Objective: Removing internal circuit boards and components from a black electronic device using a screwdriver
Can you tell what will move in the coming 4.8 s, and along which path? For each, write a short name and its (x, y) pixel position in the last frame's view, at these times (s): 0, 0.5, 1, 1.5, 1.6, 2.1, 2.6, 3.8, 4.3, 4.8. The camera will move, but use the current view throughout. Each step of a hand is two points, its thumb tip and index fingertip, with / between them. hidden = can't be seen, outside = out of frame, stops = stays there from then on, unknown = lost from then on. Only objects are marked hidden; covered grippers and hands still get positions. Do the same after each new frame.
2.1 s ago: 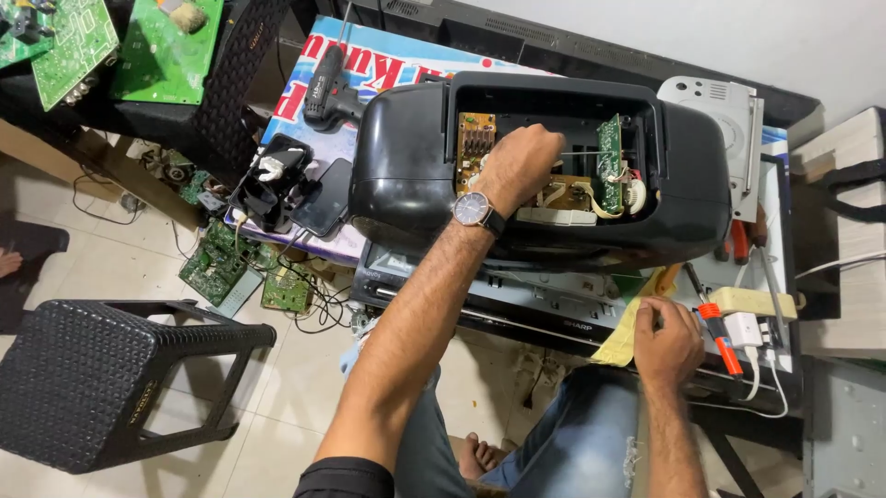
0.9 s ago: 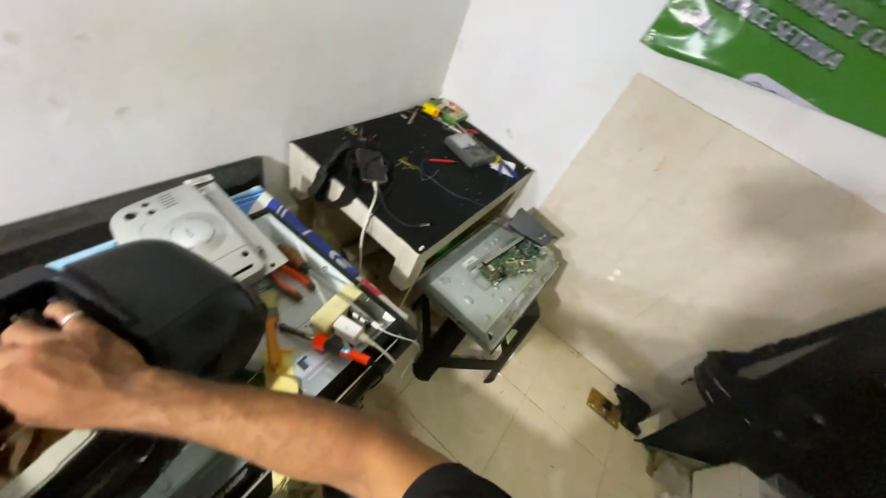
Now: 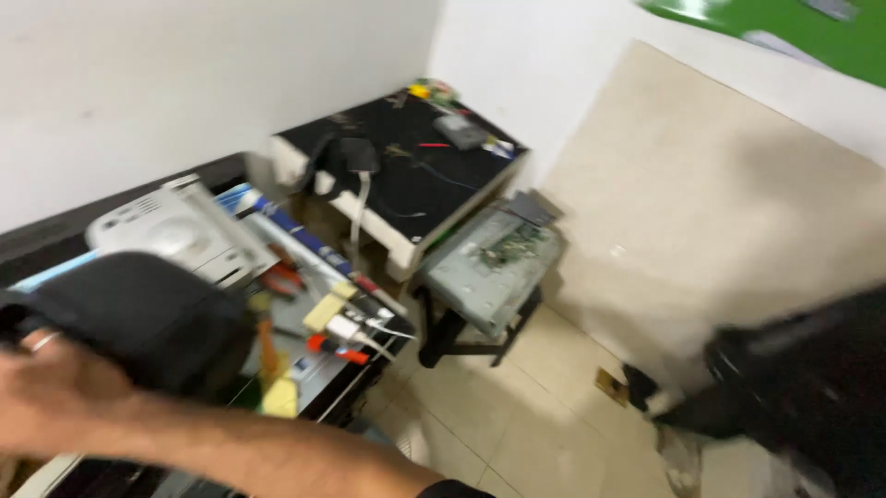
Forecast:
right hand: (4, 407)/(11, 413) outside outside outside outside outside outside outside stops

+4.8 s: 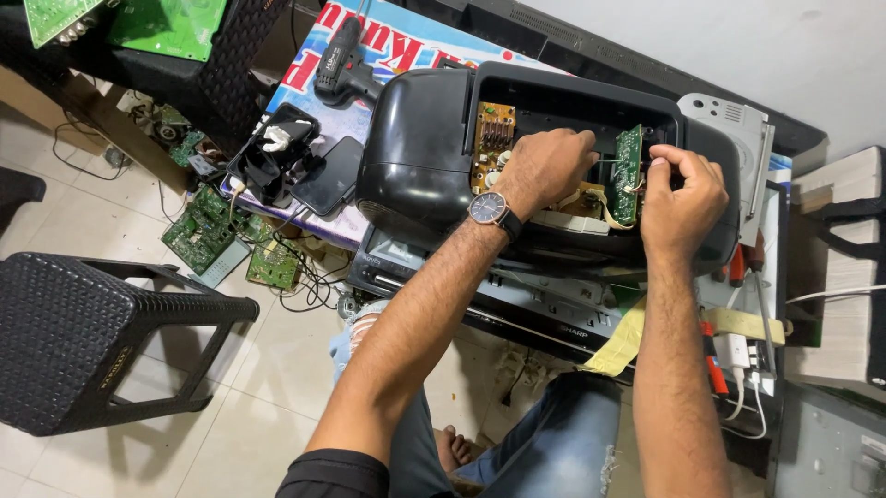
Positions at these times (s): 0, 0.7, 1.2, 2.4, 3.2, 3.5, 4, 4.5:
small red-handled screwdriver: (598, 160) (598, 160) (599, 164) (629, 150) (630, 158) (628, 158) (627, 156) (632, 150)
left hand: (595, 155)/(578, 157) (596, 157)/(579, 158) (598, 159)/(580, 158) (625, 162)/(620, 161) (626, 162)/(627, 159) (624, 163)/(625, 159) (623, 164)/(617, 158) (626, 161)/(616, 156)

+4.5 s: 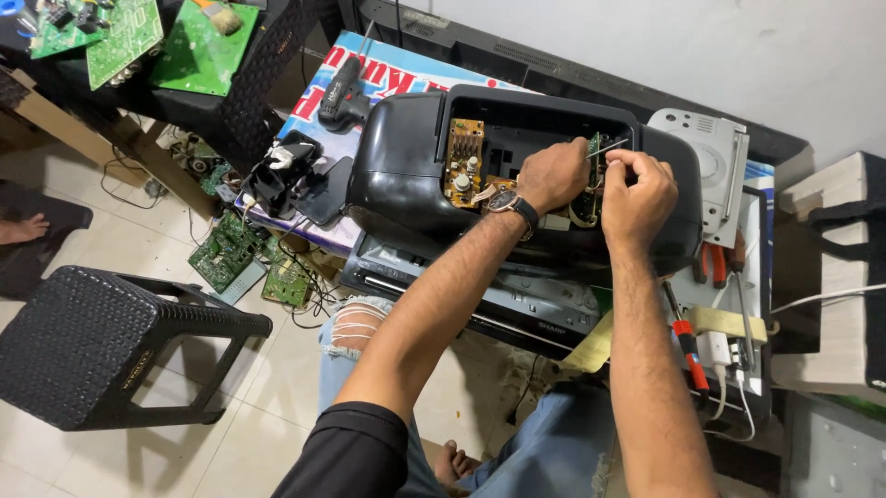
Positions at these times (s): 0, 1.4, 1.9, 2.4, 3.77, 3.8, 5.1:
small red-handled screwdriver: (591, 155) (588, 154) (587, 155) (576, 137) (482, 189) (479, 184) (545, 121)
left hand: (586, 164)/(579, 161) (591, 161)/(578, 164) (592, 159)/(577, 163) (589, 137)/(580, 138) (485, 162)/(516, 188) (482, 159)/(513, 182) (439, 151)/(437, 125)
right hand: (614, 163)/(607, 160) (615, 163)/(606, 160) (615, 164)/(607, 159) (615, 164)/(607, 159) (612, 162)/(601, 155) (613, 162)/(602, 153) (534, 125)/(534, 91)

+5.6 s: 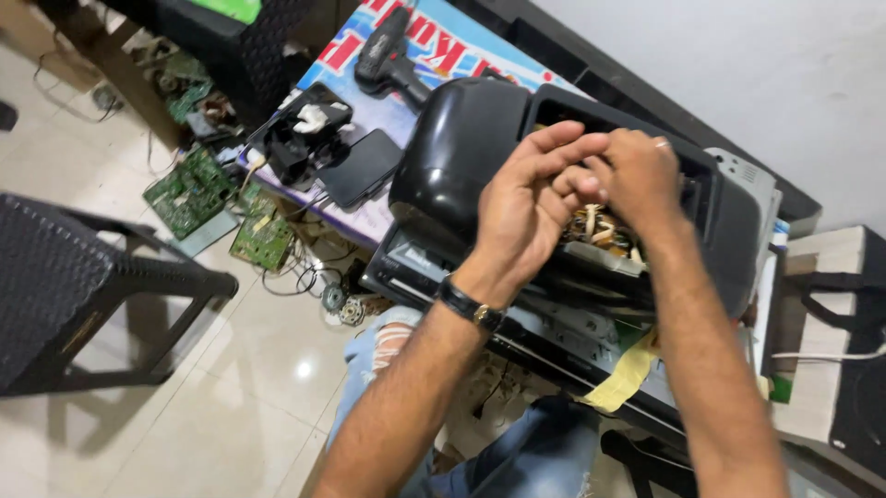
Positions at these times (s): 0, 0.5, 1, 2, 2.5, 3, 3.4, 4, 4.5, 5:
small red-handled screwdriver: (624, 160) (590, 153) (588, 153) (589, 150) (587, 151) (587, 151) (590, 150) (595, 150) (604, 145) (618, 138)
left hand: (560, 164)/(573, 130) (568, 185)/(582, 159) (577, 191)/(591, 168) (582, 194)/(593, 172) (582, 195)/(594, 173) (584, 196)/(595, 174) (580, 197)/(591, 175) (579, 201)/(589, 180) (573, 199)/(583, 178) (576, 193)/(588, 167)
right hand: (587, 157)/(597, 153) (588, 161)/(587, 145) (590, 161)/(588, 144) (590, 161)/(588, 144) (588, 160)/(586, 145) (590, 161)/(587, 147) (592, 159)/(590, 145) (596, 156)/(591, 142) (607, 150)/(600, 136) (612, 143)/(611, 120)

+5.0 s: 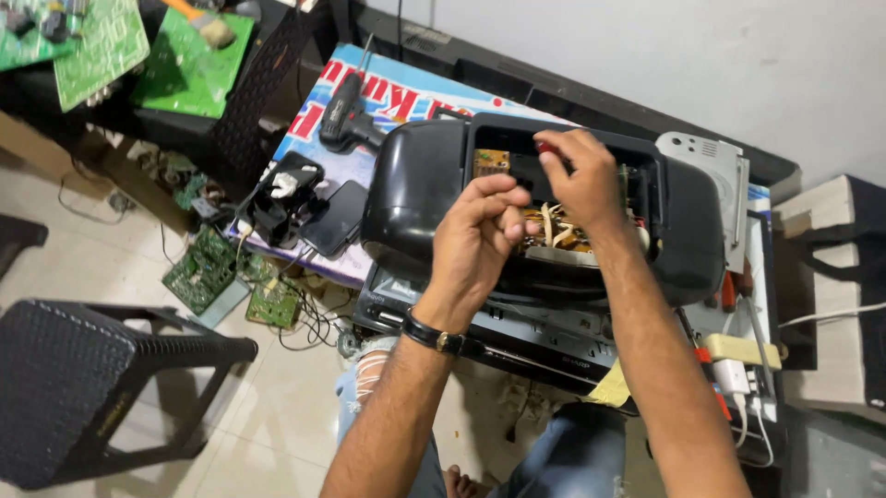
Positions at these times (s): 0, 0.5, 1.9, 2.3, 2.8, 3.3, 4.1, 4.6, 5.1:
small red-handled screwdriver: (545, 148) (565, 147) (596, 186) (584, 211) (604, 304) (613, 429) (624, 337) (614, 322) (600, 304)
left hand: (504, 205)/(509, 180) (482, 189)/(491, 171) (497, 191)/(507, 179) (576, 197)/(578, 239) (612, 258)/(609, 284) (644, 418)/(614, 426) (640, 309)/(622, 334) (626, 286)/(612, 318) (607, 269)/(602, 295)
right hand: (541, 153)/(534, 134) (565, 148)/(561, 128) (595, 175)/(594, 158) (594, 201)/(593, 192) (635, 316)/(617, 308) (570, 367)/(557, 357) (645, 361)/(635, 349) (650, 330)/(641, 325) (658, 328)/(650, 333)

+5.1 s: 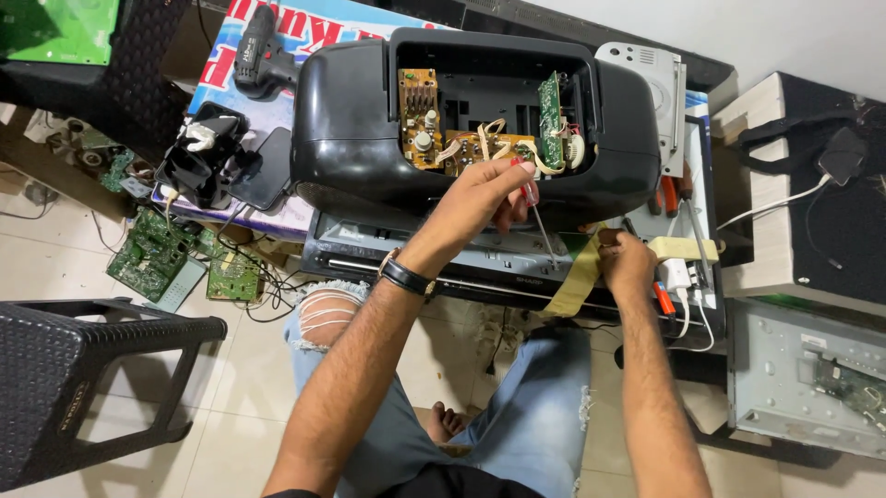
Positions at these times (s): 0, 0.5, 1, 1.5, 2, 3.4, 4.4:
small red-handled screwdriver: (533, 205) (535, 191) (551, 129) (537, 140) (517, 108) (522, 135) (518, 133)
left hand: (535, 167)/(535, 196) (532, 165)/(536, 184) (525, 155)/(523, 140) (537, 161)/(540, 147) (507, 117)/(513, 112) (510, 139)/(509, 144) (513, 140)/(504, 136)
right hand: (607, 239)/(601, 245) (610, 246)/(607, 241) (621, 253)/(614, 247) (604, 259)/(605, 252) stops

